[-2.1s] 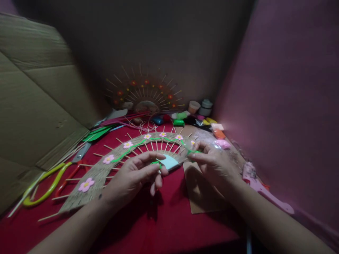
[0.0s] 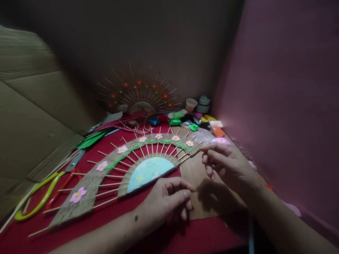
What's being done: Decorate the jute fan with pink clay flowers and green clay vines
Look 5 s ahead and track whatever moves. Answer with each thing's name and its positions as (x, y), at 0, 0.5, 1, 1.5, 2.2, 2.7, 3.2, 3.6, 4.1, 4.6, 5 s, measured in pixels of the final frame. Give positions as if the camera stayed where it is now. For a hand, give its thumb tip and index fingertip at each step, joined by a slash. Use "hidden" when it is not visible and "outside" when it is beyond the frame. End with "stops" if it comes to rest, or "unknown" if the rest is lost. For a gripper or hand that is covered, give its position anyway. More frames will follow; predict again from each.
small piece of green clay: (200, 153) (209, 152) (205, 161) (199, 174) hidden hidden (201, 174) (198, 166) (201, 163) (199, 165) (200, 166)
left hand: (194, 191)/(195, 192) (190, 188)/(191, 190) (189, 188)/(191, 191) (187, 189)/(191, 191) (188, 189)/(190, 190) (189, 189)/(191, 191) (189, 190)/(191, 193) stops
right hand: (207, 151)/(200, 149) (209, 152)/(203, 150) (203, 160)/(199, 158) (199, 174)/(194, 170) (210, 181)/(198, 175) (203, 199)/(199, 172) (200, 201)/(201, 171) (194, 181)/(196, 157) (195, 181)/(199, 155) (195, 184)/(199, 159) (193, 191)/(197, 163)

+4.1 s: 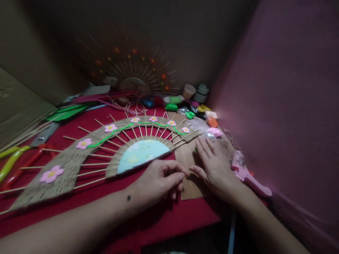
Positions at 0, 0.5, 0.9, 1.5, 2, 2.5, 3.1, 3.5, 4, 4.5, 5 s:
small piece of green clay: (197, 150) (194, 152) (195, 153) (196, 155) (197, 156) (195, 156) (192, 154) (192, 155) (193, 155) (192, 158) (191, 161)
left hand: (187, 175)/(189, 178) (187, 176)/(188, 177) (187, 175)/(188, 180) (185, 173)/(186, 175) (206, 176)/(200, 147) (205, 184)/(195, 154) (199, 173)/(191, 148) (206, 195)/(193, 160) (201, 188)/(190, 157) (205, 176)/(195, 147) (204, 192)/(192, 159)
right hand: (189, 166)/(195, 142) (188, 169)/(193, 146) (186, 175)/(192, 150) (184, 185)/(188, 156) (194, 175)/(199, 146) (192, 180)/(192, 154) (189, 171)/(193, 148) (190, 183)/(193, 157) (188, 178)/(192, 154) (190, 172)/(192, 148) (188, 179)/(189, 155)

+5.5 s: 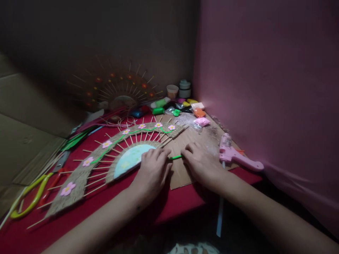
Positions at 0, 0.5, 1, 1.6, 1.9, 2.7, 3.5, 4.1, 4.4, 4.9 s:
small piece of green clay: (176, 157) (184, 152) (183, 153) (182, 155) (182, 152) (188, 157) (183, 158) (183, 153) (181, 156) (173, 159)
left hand: (170, 160)/(172, 151) (178, 152)/(177, 153) (193, 184)/(184, 159) (191, 183)/(179, 155) (190, 172)/(179, 146) (200, 195)/(191, 161) (198, 195)/(185, 160) (190, 187)/(180, 157) (183, 180)/(174, 149) (194, 192)/(185, 158)
right hand: (185, 157)/(183, 156) (192, 149)/(190, 151) (185, 177)/(183, 156) (180, 176)/(183, 151) (181, 166)/(185, 143) (184, 178)/(188, 152) (180, 181)/(186, 153) (181, 177)/(188, 150) (182, 176)/(189, 146) (176, 187)/(180, 156)

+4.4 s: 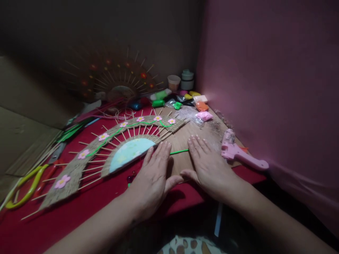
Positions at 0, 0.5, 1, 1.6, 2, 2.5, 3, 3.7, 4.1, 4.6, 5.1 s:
small piece of green clay: (180, 152) (172, 155) (177, 149) (177, 152) (180, 147) (184, 149) (184, 146) (178, 146) (176, 146) (175, 149) (196, 152)
left hand: (182, 178)/(173, 145) (192, 190)/(184, 155) (183, 176)/(176, 149) (186, 190)/(177, 157) (178, 173)/(171, 146) (194, 183)/(185, 153) (189, 178)/(182, 150) (178, 172)/(172, 147) (170, 165)/(166, 141) (177, 172)/(172, 146) (181, 191)/(173, 154)
right hand: (180, 172)/(189, 142) (174, 184)/(179, 152) (176, 172)/(180, 146) (176, 181)/(182, 149) (183, 165)/(190, 137) (184, 171)/(189, 143) (183, 172)/(189, 144) (178, 173)/(185, 143) (180, 172)/(186, 143) (172, 176)/(176, 147) (171, 183)/(171, 153)

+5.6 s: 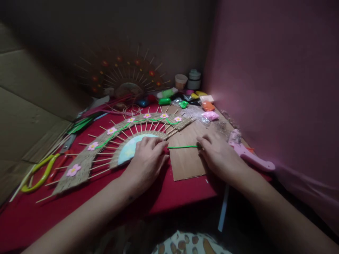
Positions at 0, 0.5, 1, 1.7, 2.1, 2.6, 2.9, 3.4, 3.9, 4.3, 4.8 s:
small piece of green clay: (183, 147) (187, 147) (186, 147) (191, 145) (192, 146) (190, 146) (185, 146) (185, 148) (183, 151) (182, 152) (190, 151)
left hand: (167, 153)/(169, 144) (171, 144)/(171, 149) (173, 143)/(172, 147) (188, 161)/(185, 143) (195, 176)/(186, 149) (187, 167)/(180, 142) (192, 172)/(183, 144) (189, 176)/(183, 149) (182, 168)/(179, 145) (189, 181)/(179, 152) (194, 187)/(187, 155)
right hand: (202, 149)/(197, 143) (208, 142)/(205, 146) (205, 142)/(202, 148) (203, 154)/(197, 139) (200, 161)/(199, 144) (193, 161)/(199, 138) (185, 167)/(186, 144) (183, 169)/(186, 146) (190, 162)/(187, 144) (186, 173)/(185, 150) (196, 172)/(194, 146)

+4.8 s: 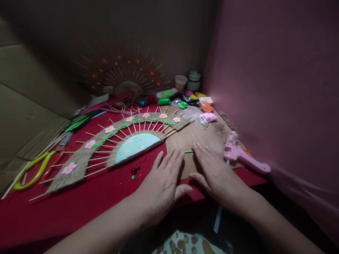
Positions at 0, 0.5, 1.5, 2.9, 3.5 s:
small piece of green clay: (188, 152) (186, 153) (188, 153) (194, 158) (194, 152)
left hand: (191, 187)/(185, 155) (170, 158)/(169, 139) (184, 184)/(178, 151) (197, 184)/(190, 157) (190, 174)/(182, 151)
right hand: (193, 173)/(192, 146) (201, 158)/(200, 137) (200, 169)/(199, 148) (198, 174)/(199, 153) (202, 167)/(206, 145)

